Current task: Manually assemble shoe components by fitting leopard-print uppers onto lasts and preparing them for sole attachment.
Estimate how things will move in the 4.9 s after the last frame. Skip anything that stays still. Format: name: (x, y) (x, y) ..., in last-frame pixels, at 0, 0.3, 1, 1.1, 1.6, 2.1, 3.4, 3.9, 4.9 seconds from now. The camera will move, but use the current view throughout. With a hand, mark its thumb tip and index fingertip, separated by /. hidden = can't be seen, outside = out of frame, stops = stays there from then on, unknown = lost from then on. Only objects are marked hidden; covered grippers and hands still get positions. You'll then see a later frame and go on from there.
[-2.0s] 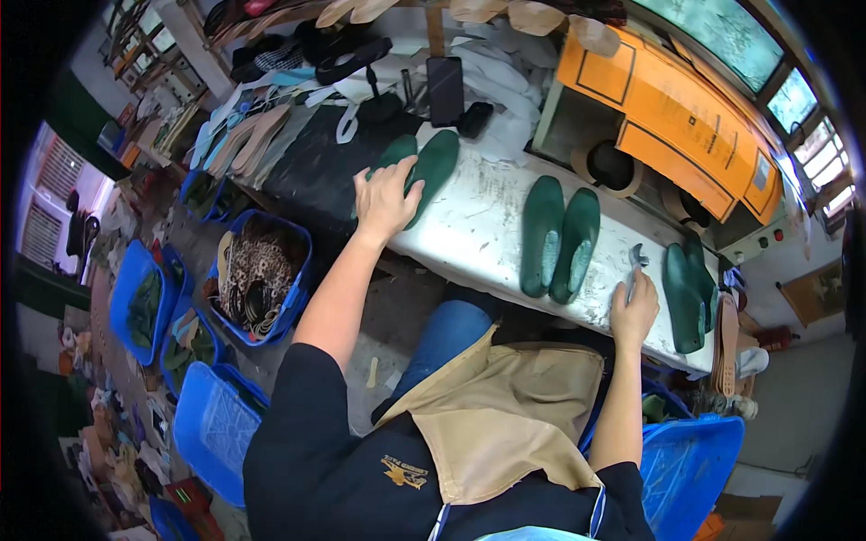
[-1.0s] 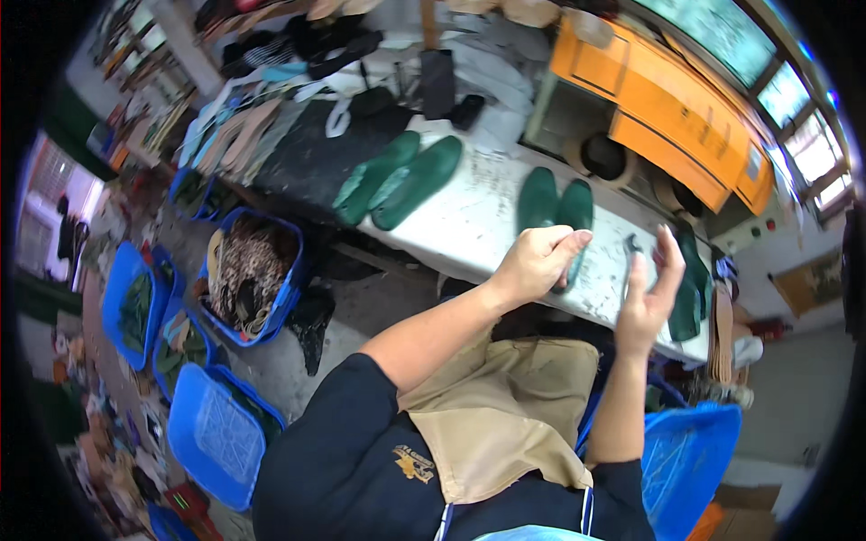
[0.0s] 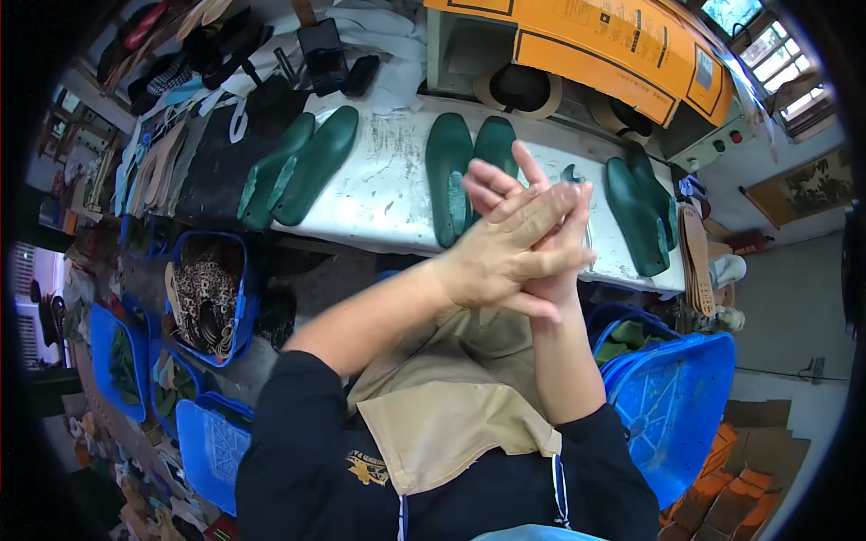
leopard-print shoe upper: hidden hidden hidden hidden hidden hidden (596, 182) (686, 242) (519, 148)
stack of beige-lined shoe uppers: (518, 89) (518, 89) (518, 89) (518, 89) (514, 82) (460, 158) (442, 196) (541, 133) (524, 88)
left hand: (554, 310)/(585, 218) (380, 143)/(369, 112) (314, 154)/(286, 148) (316, 153)/(288, 147) (316, 156)/(291, 153) (351, 152)/(395, 152) (370, 165)/(427, 167) (518, 91)/(529, 95) (491, 96)/(490, 105)
right hand: (605, 187)/(548, 154) (538, 219)/(547, 176) (529, 203)/(539, 174) (530, 200)/(537, 175) (524, 100)/(528, 81) (524, 227)/(509, 199) (661, 241)/(650, 233) (715, 287)/(701, 275) (570, 210)/(613, 181)

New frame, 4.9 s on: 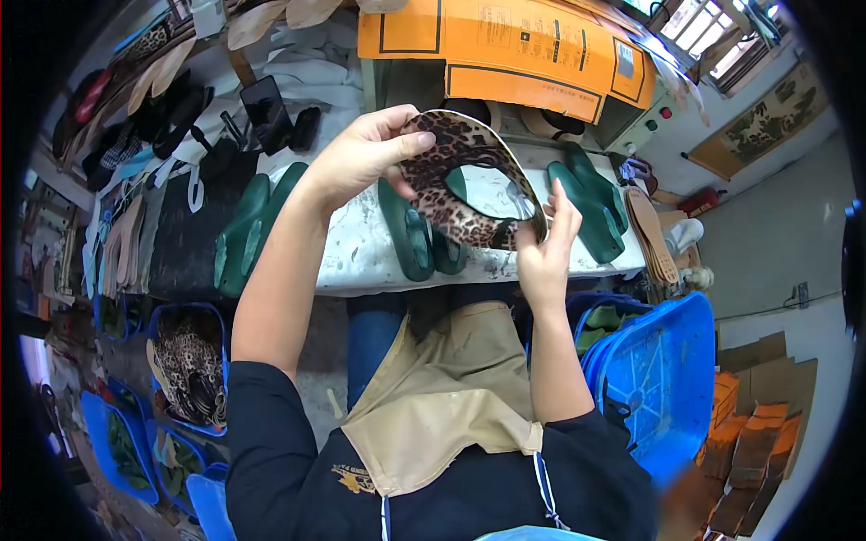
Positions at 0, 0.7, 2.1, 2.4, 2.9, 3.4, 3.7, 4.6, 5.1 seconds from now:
green shoe last: (448, 250) (448, 250) (450, 195) (494, 231) stops
leopard-print shoe upper: (467, 176) (457, 157) (413, 223) (398, 198) (400, 187) stops
leopard-print shoe upper: hidden hidden hidden hidden hidden hidden hidden (694, 323) (670, 306)
stack of beige-lined shoe uppers: (553, 123) (553, 123) (553, 123) (553, 123) (557, 125) (573, 232) (554, 258) (576, 231) (590, 147)
left hand: (436, 136)/(436, 142) (394, 115)/(420, 111) (398, 178)/(391, 190) (386, 162)/(367, 151) (338, 237)/(339, 219) (517, 206)/(549, 215) (526, 227)/(563, 222) (576, 164)/(582, 157) (571, 116)/(575, 114)
right hand: (523, 222)/(558, 187) (535, 207)/(541, 183) (450, 229)/(448, 201) (510, 199)/(520, 178) (567, 131)/(571, 120) (603, 305)/(609, 282) (549, 292)/(562, 270) (718, 340)/(710, 338) (702, 326)/(693, 313)

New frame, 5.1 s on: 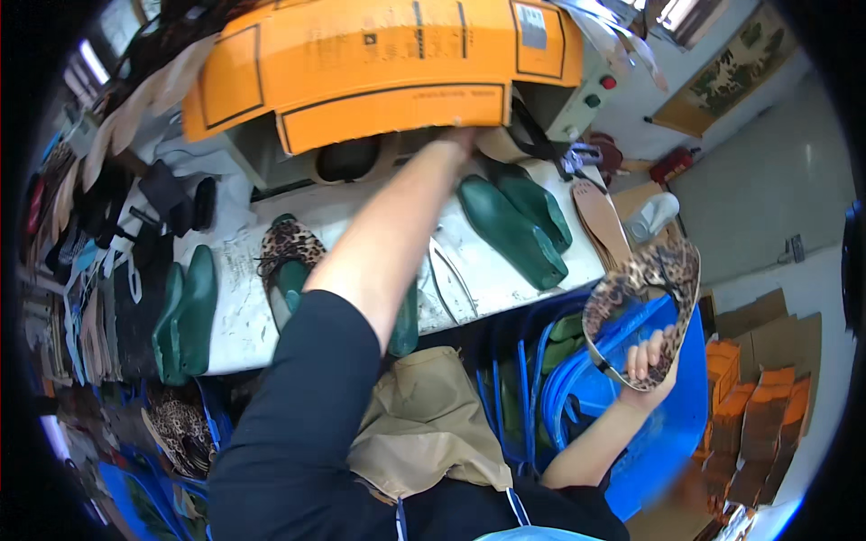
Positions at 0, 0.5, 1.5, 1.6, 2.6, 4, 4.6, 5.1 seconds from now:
leopard-print shoe upper: (290, 249) (290, 249) (297, 251) (300, 249) (311, 247) (270, 273) stops
leopard-print shoe upper: (643, 304) (470, 236) (141, 411) (144, 404) (397, 243) stops
stack of beige-lined shoe uppers: (511, 141) (490, 126) (490, 126) (490, 126) (490, 126) (480, 173) (457, 121) (457, 121)
left hand: (486, 105)/(492, 101) (457, 187)/(447, 196) (65, 315)/(77, 301) (69, 313)/(81, 300) (293, 208)/(282, 184) (428, 191)/(427, 179) (425, 185)/(416, 139) (256, 277)/(257, 263)
right hand: (679, 338)/(665, 327) (550, 281)/(518, 284) (331, 374)/(333, 356) (331, 374)/(331, 358) (481, 231)/(487, 191) (507, 271)/(506, 263) (477, 273)/(480, 265) (423, 363)/(424, 343)

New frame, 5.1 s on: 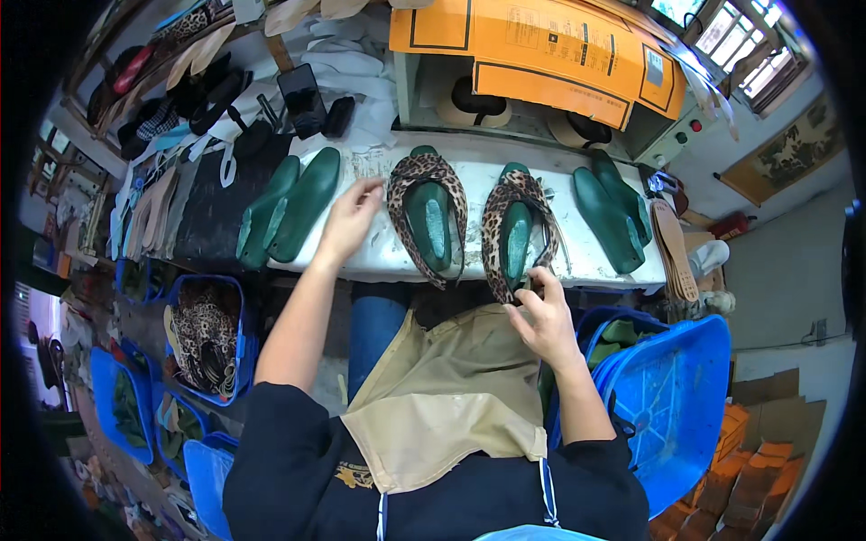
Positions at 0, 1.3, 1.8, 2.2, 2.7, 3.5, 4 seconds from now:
green shoe last: (516, 234) (516, 234) (516, 234) (504, 222) (508, 199) stops
leopard-print shoe upper: (517, 203) (508, 194) (508, 194) (500, 190) (515, 174) (513, 191) (502, 188)
metal lasting pliers: (556, 227) (558, 203) (554, 204) (519, 200) stops
left hand: (380, 192)/(381, 183) (301, 219)/(275, 209) (292, 210)/(271, 201) (288, 210)/(266, 199) (289, 209)/(267, 196) (384, 189)/(386, 184) (384, 192)/(386, 187)
right hand: (511, 310)/(521, 290) (570, 226)/(571, 223) (563, 228)/(570, 220) (508, 240)/(526, 206) (434, 271)/(438, 240) (539, 257)/(558, 229) (554, 217)/(563, 196)

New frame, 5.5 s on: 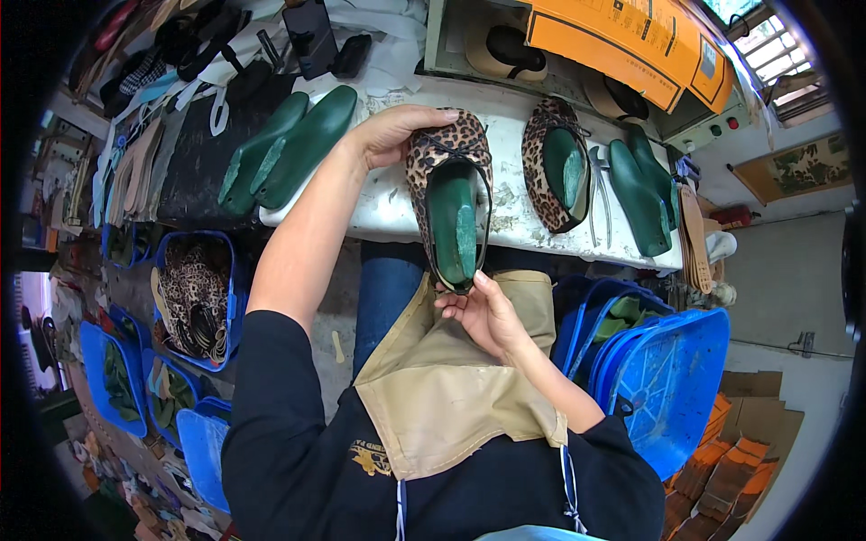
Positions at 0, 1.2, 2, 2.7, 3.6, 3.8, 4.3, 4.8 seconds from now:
green shoe last: (453, 214) (455, 200) (453, 185) (449, 214) (485, 346) (485, 348) (506, 345) (494, 340)
leopard-print shoe upper: (448, 157) (482, 179) (454, 215) (467, 187) (463, 299) (468, 296) (485, 285) (480, 288)
left hand: (454, 113)/(464, 126) (444, 115)/(456, 124) (445, 114)/(454, 126) (438, 115)/(446, 125) (460, 267)/(473, 231) (476, 240)/(474, 233) (476, 213)/(488, 227) (485, 241)/(489, 243)
right hand: (481, 272)/(446, 273) (481, 264)/(466, 232) (495, 236)/(476, 216) (504, 255)/(477, 230) (485, 256)/(493, 253) stops

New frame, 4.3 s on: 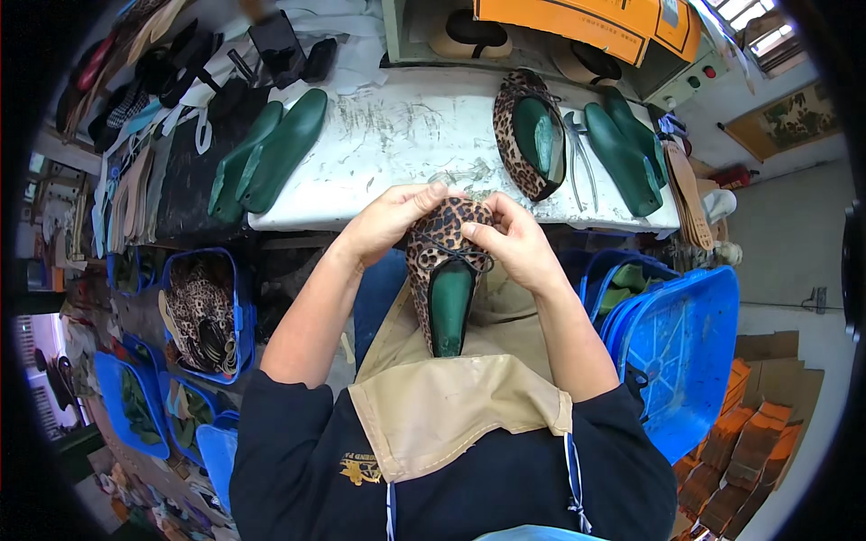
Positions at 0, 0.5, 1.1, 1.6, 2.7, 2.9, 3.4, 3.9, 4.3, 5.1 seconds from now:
green shoe last: (451, 295) (450, 296) (431, 147) (427, 150) (462, 227) (478, 361) (409, 388) (464, 287) (453, 294) (451, 289)
leopard-print shoe upper: (444, 248) (446, 253) (425, 179) (432, 187) (533, 150) (605, 365) (480, 388) (433, 294) (430, 304) (475, 284)
left hand: (447, 188)/(464, 202) (463, 216)/(468, 219) (407, 86)/(414, 93) (417, 104)/(423, 115) (534, 78)/(531, 79) (651, 384)/(655, 356) (515, 311)/(559, 307) (461, 239)/(471, 223) (456, 255)/(460, 246) (452, 258)/(456, 243)
right hand: (466, 229)/(475, 222) (466, 230)/(474, 224) (471, 220)/(448, 189) (463, 222)/(444, 197) (486, 188)/(458, 173) (500, 165)/(452, 154) (531, 325)/(461, 261) (460, 258)/(453, 225) (459, 261)/(468, 233) (400, 20)/outside

